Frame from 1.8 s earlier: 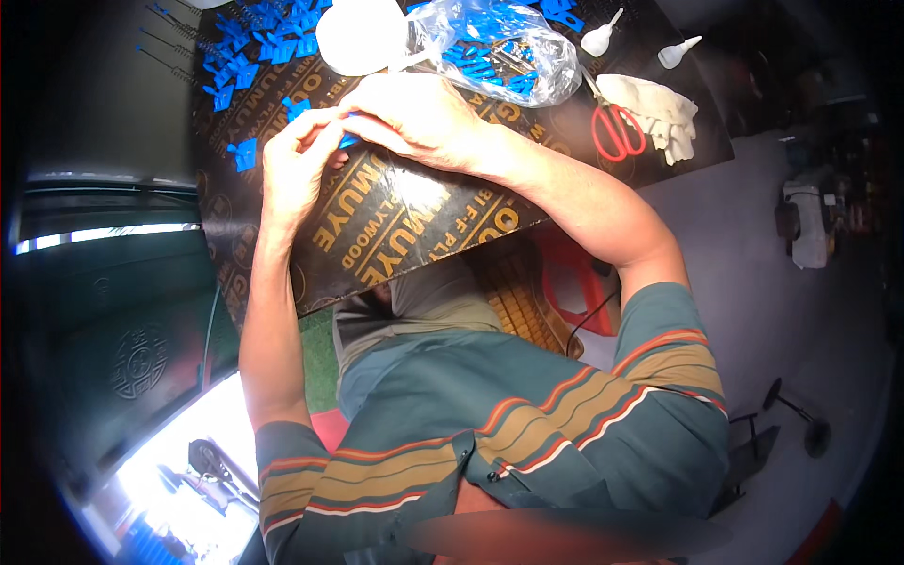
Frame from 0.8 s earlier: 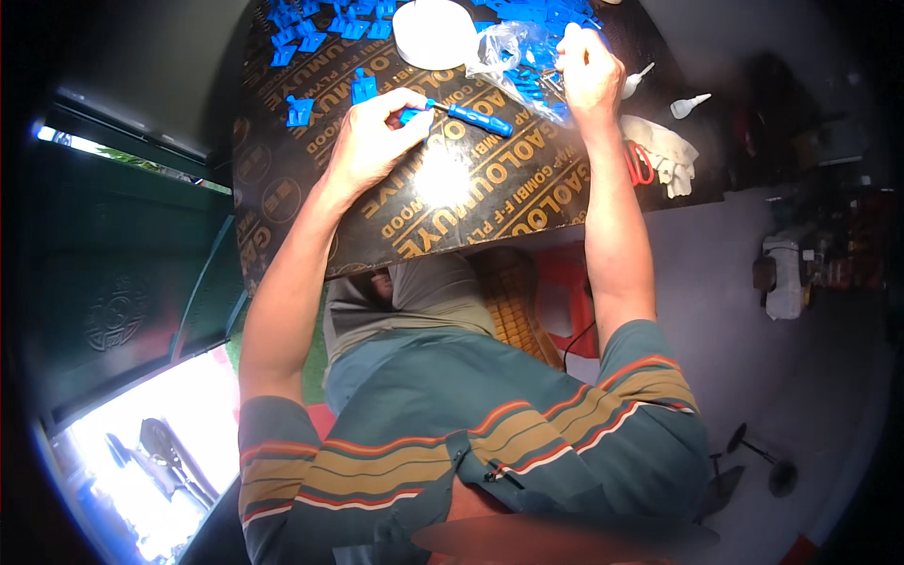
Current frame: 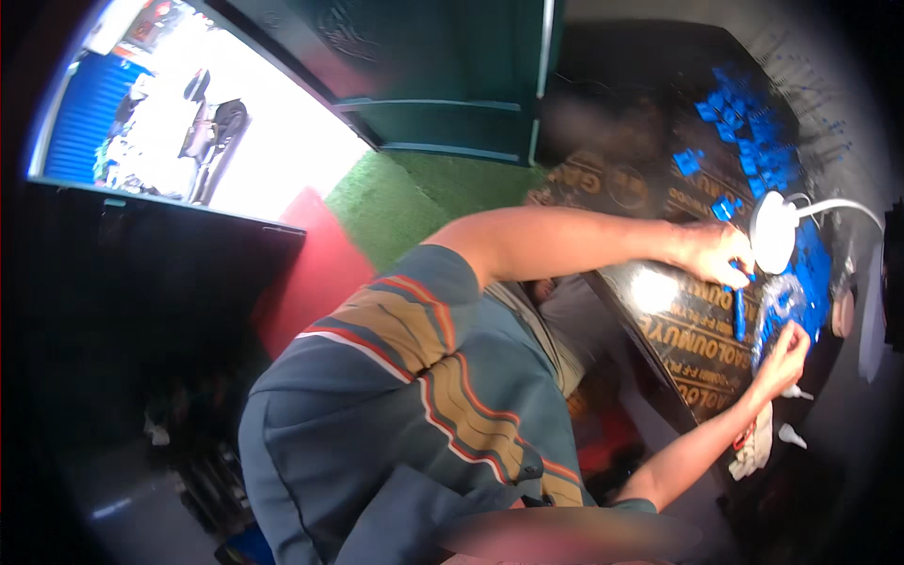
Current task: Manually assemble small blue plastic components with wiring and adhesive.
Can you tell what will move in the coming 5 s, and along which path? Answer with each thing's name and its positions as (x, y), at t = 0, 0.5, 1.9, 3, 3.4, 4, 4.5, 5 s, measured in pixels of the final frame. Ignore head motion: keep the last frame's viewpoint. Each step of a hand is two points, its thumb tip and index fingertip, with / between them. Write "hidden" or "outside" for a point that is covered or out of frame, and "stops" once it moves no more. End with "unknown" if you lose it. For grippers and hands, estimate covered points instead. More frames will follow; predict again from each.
left hand: (738, 287)/(741, 277) (736, 278)/(735, 272) (728, 272)/(734, 265) (742, 251)/(741, 275) (741, 247)/(738, 268) (738, 262)/(742, 257) (744, 274)/(757, 269) (742, 261)/(747, 257)
right hand: (791, 322)/(793, 326) (764, 287)/(764, 277) (741, 285)/(743, 271) (758, 286)/(754, 271) (758, 285)/(752, 272) (747, 282)/(744, 270) (742, 283)/(744, 272) (746, 284)/(747, 265)

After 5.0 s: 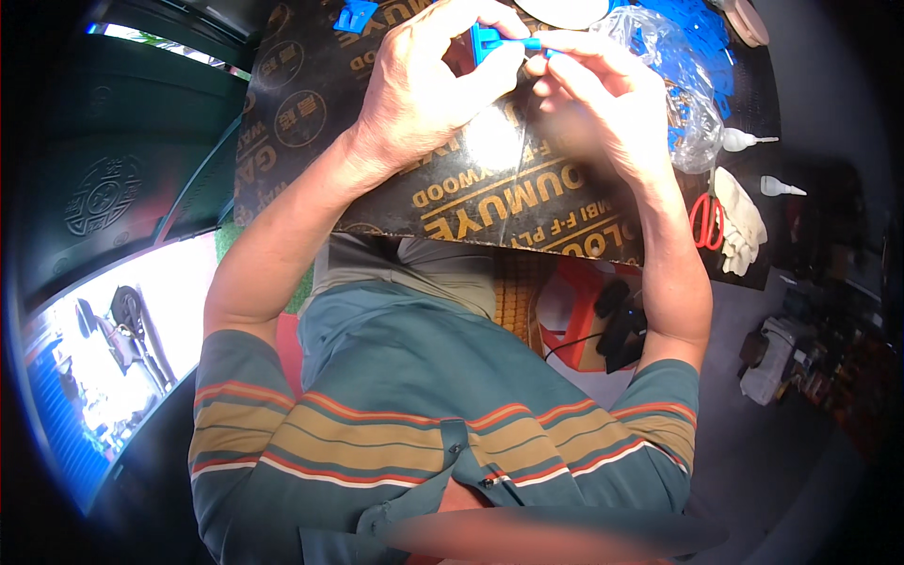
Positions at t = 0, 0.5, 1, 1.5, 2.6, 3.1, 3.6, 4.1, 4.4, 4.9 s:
left hand: (509, 47)/(512, 37) (518, 65)/(515, 37) (517, 67)/(514, 38) (523, 71)/(521, 41) (517, 75)/(520, 42) (519, 74)/(521, 40) (523, 73)/(525, 41) (521, 72)/(519, 41) (522, 72)/(525, 41) (521, 74)/(527, 50)

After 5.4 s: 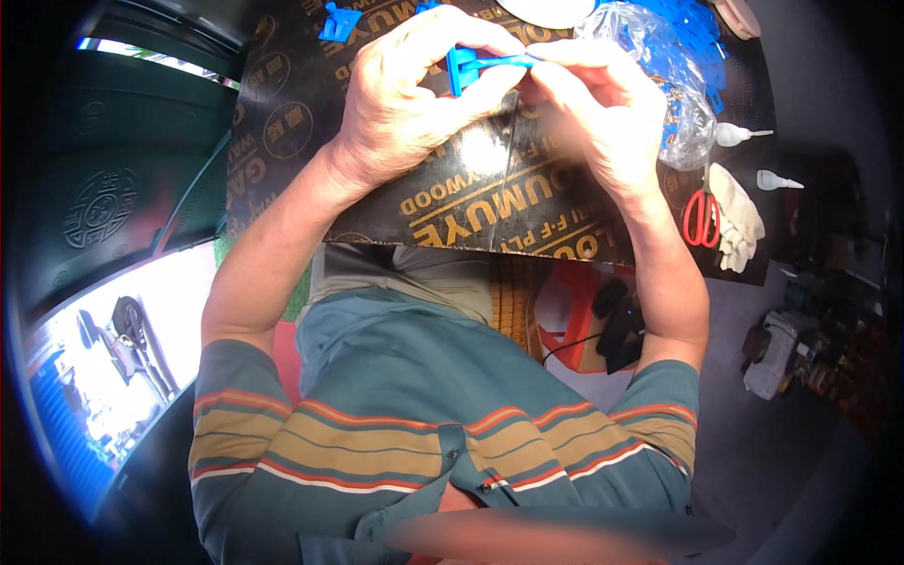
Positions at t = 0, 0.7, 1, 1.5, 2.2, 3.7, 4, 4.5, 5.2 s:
right hand: (539, 77)/(533, 49) (535, 80)/(533, 51) (534, 83)/(533, 55) (534, 83)/(534, 55) (533, 87)/(535, 58) (532, 78)/(517, 60) (535, 76)/(513, 64) stops

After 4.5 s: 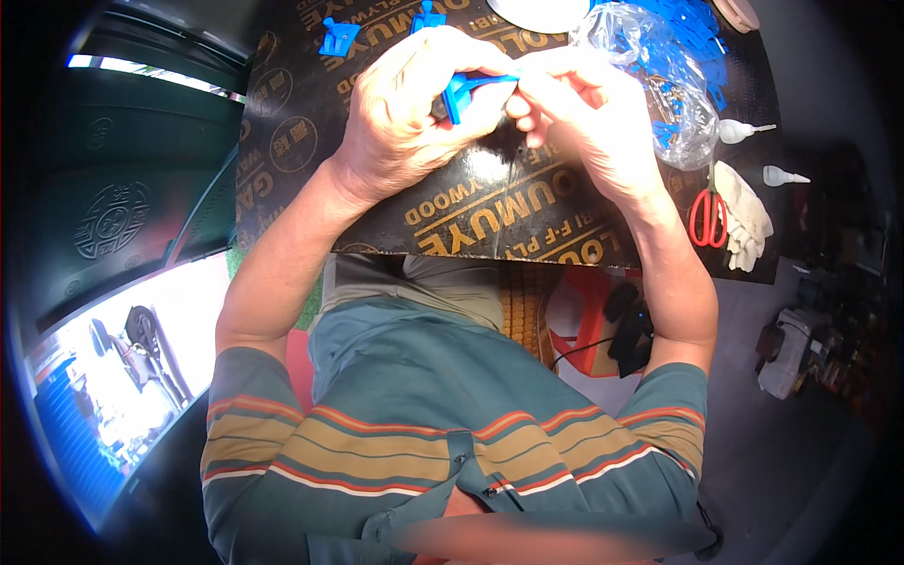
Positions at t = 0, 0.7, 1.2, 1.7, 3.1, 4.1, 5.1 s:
blue plastic component with square base and stem: (465, 92) (465, 89) (463, 87) (458, 82) (450, 78) (455, 73) (455, 64)
left hand: (491, 87)/(496, 65) (494, 90)/(500, 66) (495, 90)/(500, 64) (495, 88)/(495, 58) (482, 80)/(480, 51) (489, 85)/(488, 50) (484, 73)/(485, 45)

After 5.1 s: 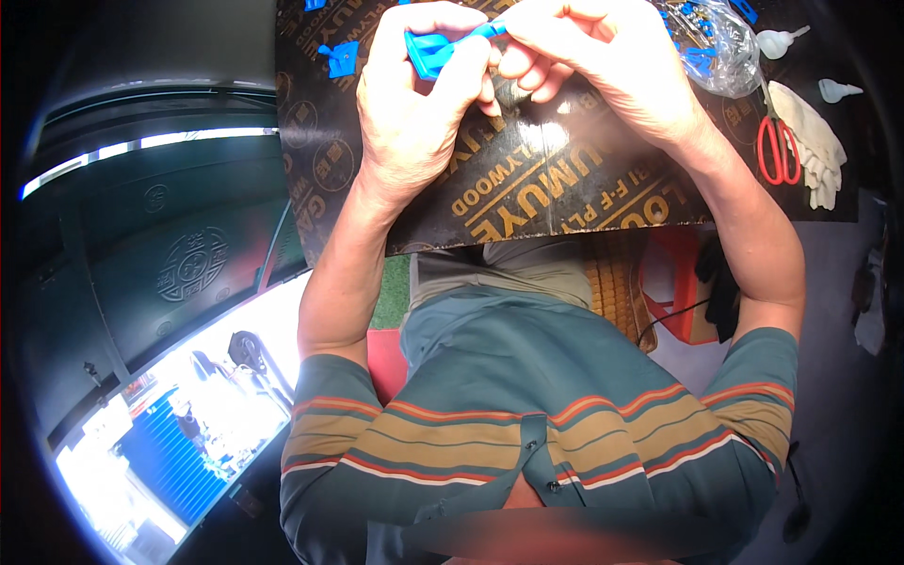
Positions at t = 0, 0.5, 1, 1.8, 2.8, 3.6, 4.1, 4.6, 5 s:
blue plastic component with square base and stem: (441, 51) (444, 55) (448, 57) (448, 59) (451, 63) stops
left hand: (472, 50)/(463, 22) (478, 55)/(463, 22) (479, 56)/(465, 25) (482, 58)/(471, 27) (487, 62)/(475, 24) (488, 68)/(475, 36) (493, 68)/(474, 33) (484, 65)/(470, 29) (487, 62)/(472, 27)
right hand: (526, 28)/(503, 30) (522, 28)/(498, 30) (516, 29)/(500, 30) (520, 32)/(501, 40) (515, 32)/(510, 49) (519, 36)/(503, 47) (523, 38)/(504, 40) (514, 36)/(500, 47) (525, 39)/(508, 36)

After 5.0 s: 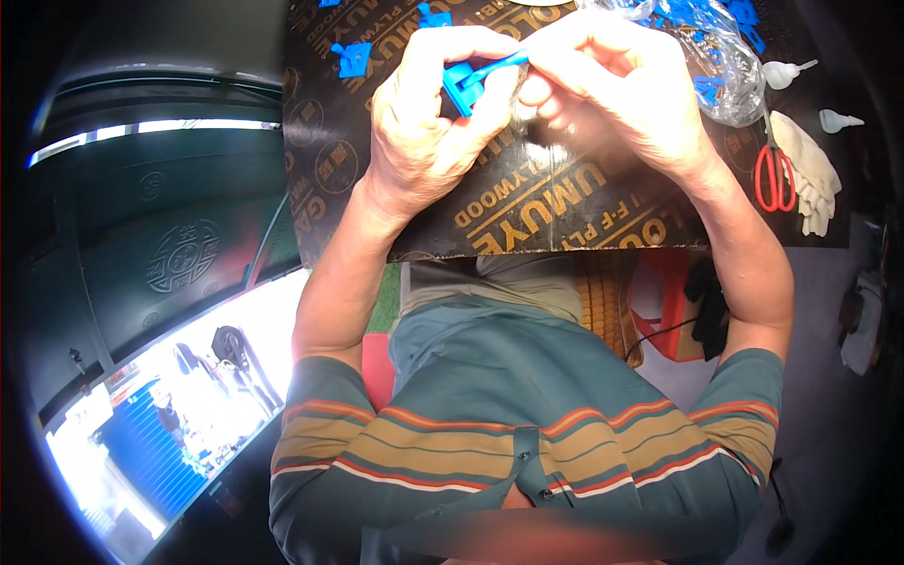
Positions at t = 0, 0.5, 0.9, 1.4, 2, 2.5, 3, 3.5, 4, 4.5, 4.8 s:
left hand: (504, 78)/(493, 42) (502, 79)/(492, 43) (508, 83)/(491, 48) (497, 77)/(489, 41) (506, 86)/(487, 47) (511, 84)/(490, 47) (510, 84)/(490, 48) (506, 87)/(488, 47) (509, 87)/(491, 48) (512, 84)/(504, 52) (515, 85)/(519, 56)
right hand: (545, 59)/(527, 54) (538, 59)/(519, 65) (540, 55)/(523, 67) (542, 55)/(524, 67) (540, 55)/(527, 76) (537, 54)/(521, 70) (539, 56)/(522, 69) (547, 51)/(517, 72) (543, 47)/(529, 84) (537, 61)/(524, 74) (529, 72)/(522, 79)

